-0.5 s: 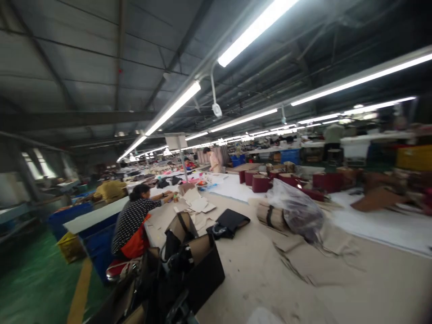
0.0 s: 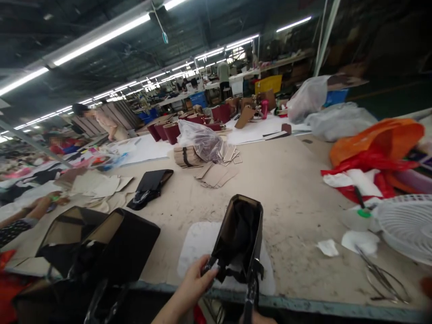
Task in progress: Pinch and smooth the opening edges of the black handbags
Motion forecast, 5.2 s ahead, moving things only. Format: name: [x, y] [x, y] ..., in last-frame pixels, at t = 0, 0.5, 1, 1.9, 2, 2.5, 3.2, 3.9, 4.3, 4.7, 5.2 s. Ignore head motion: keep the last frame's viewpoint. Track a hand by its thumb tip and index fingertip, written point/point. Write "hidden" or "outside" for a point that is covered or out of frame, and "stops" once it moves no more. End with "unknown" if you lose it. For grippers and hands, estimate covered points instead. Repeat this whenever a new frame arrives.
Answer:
black handbag: [240, 241] [238, 239] [231, 258] [249, 245] [249, 243] [249, 236] [246, 236] [248, 232] stops
left hand: [220, 269]/[219, 262] [213, 262]/[214, 244] [212, 242]/[215, 238] [227, 232]/[232, 224] [228, 232]/[232, 225] [232, 225]/[237, 219] [232, 220]/[233, 217] [231, 216]/[233, 217] stops

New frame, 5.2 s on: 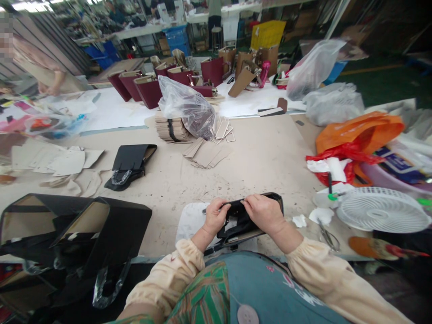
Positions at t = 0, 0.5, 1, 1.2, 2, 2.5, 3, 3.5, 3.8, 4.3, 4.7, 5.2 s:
black handbag: [246, 221] [246, 220] [245, 218] [244, 217] [245, 215] [244, 215] [243, 215] [245, 216] [245, 216] [246, 215] [249, 214] [254, 211]
left hand: [228, 205]/[230, 206] [229, 204]/[231, 203] [233, 205]/[234, 203] [235, 199]/[234, 201] [234, 198]/[233, 202] [234, 198]/[232, 202] [234, 199]/[232, 204] [244, 194]/[247, 191] [243, 194]/[245, 193] [244, 194]/[245, 194] [252, 194]/[252, 193] [253, 189]/[252, 192]
right hand: [245, 201]/[248, 204] [246, 200]/[248, 204] [245, 199]/[247, 202] [245, 199]/[249, 200] [254, 193]/[257, 198] [255, 193]/[257, 197] [256, 194]/[257, 194] [259, 196]/[255, 185] [263, 195]/[259, 185] [262, 192]/[261, 193] [262, 190]/[261, 191] [269, 192]/[270, 185]

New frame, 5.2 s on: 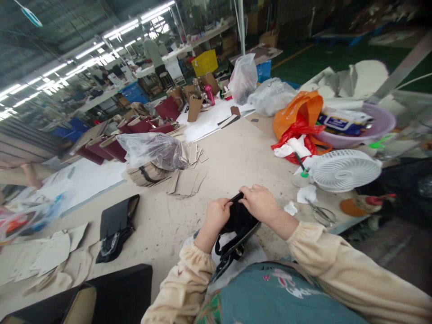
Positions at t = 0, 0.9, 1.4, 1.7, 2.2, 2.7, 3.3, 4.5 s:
left hand: [230, 203]/[231, 205] [231, 204]/[232, 206] [235, 199]/[236, 202] [233, 198]/[234, 202] [235, 199]/[235, 204] [237, 199]/[236, 205] [241, 197]/[241, 200] [233, 189]/[229, 191]
right hand: [242, 200]/[241, 192] [241, 198]/[244, 198] [244, 201]/[239, 194] [246, 202]/[249, 203] [248, 194]/[252, 197] [249, 193]/[252, 196] [250, 192]/[252, 195] [252, 239]/[261, 215]

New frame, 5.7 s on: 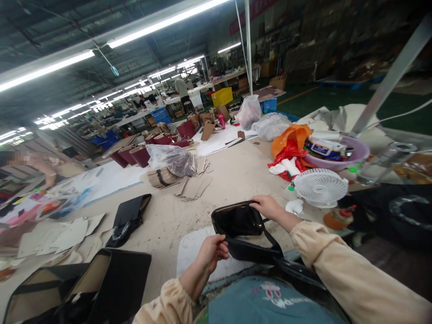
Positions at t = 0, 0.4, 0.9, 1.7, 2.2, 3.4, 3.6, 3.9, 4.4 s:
black handbag: [244, 232] [252, 235] [253, 234] [251, 234] [250, 232] [250, 230] [250, 230] [248, 229] [247, 228]
left hand: [230, 239]/[231, 253] [241, 223]/[239, 221] [247, 213]/[246, 215] [244, 209]/[243, 213] [244, 207]/[242, 212] [246, 206]/[242, 211] [245, 211]/[240, 213] [240, 209]/[236, 214] [239, 207]/[236, 212]

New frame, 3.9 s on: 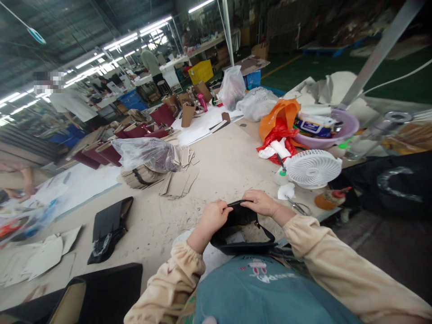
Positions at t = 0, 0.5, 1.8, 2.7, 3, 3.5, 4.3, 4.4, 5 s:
black handbag: [242, 229] [240, 228] [237, 225] [216, 269] [218, 286] [223, 289] [214, 287] [214, 286] [209, 278]
left hand: [231, 209]/[227, 214] [230, 206]/[227, 211] [230, 206]/[228, 211] [212, 245]/[208, 250] [213, 264]/[209, 260] [212, 266]/[210, 261] [211, 261]/[207, 263] [210, 260]/[207, 263] [209, 262]/[202, 270]
right hand: [240, 204]/[243, 204] [240, 202]/[243, 203] [241, 202]/[242, 205] [225, 246]/[227, 246] [225, 267]/[227, 264] [223, 268]/[230, 260] [220, 268]/[222, 268] [220, 266]/[222, 267] [218, 263]/[221, 263]

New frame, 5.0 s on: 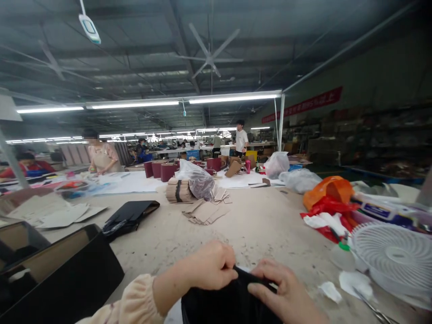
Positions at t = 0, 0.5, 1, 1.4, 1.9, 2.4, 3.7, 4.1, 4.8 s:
black handbag: [229, 302] [230, 316] [236, 311] [231, 295] [235, 301] [233, 307] [234, 305] [234, 303] [237, 301]
left hand: [235, 276]/[224, 279] [237, 270]/[227, 278] [237, 270]/[228, 274] [238, 280]/[228, 276] [239, 282]/[233, 276] [242, 267]/[236, 273] [240, 257]/[233, 265] [244, 264]/[243, 265] [251, 274]/[243, 271]
right hand: [251, 282]/[252, 289] [255, 278]/[253, 278] [253, 272]/[253, 267] [254, 275]/[249, 267] [256, 267]/[251, 271] [257, 260]/[248, 264] [257, 261]/[251, 263] [259, 267]/[251, 257] [258, 268]/[253, 245]

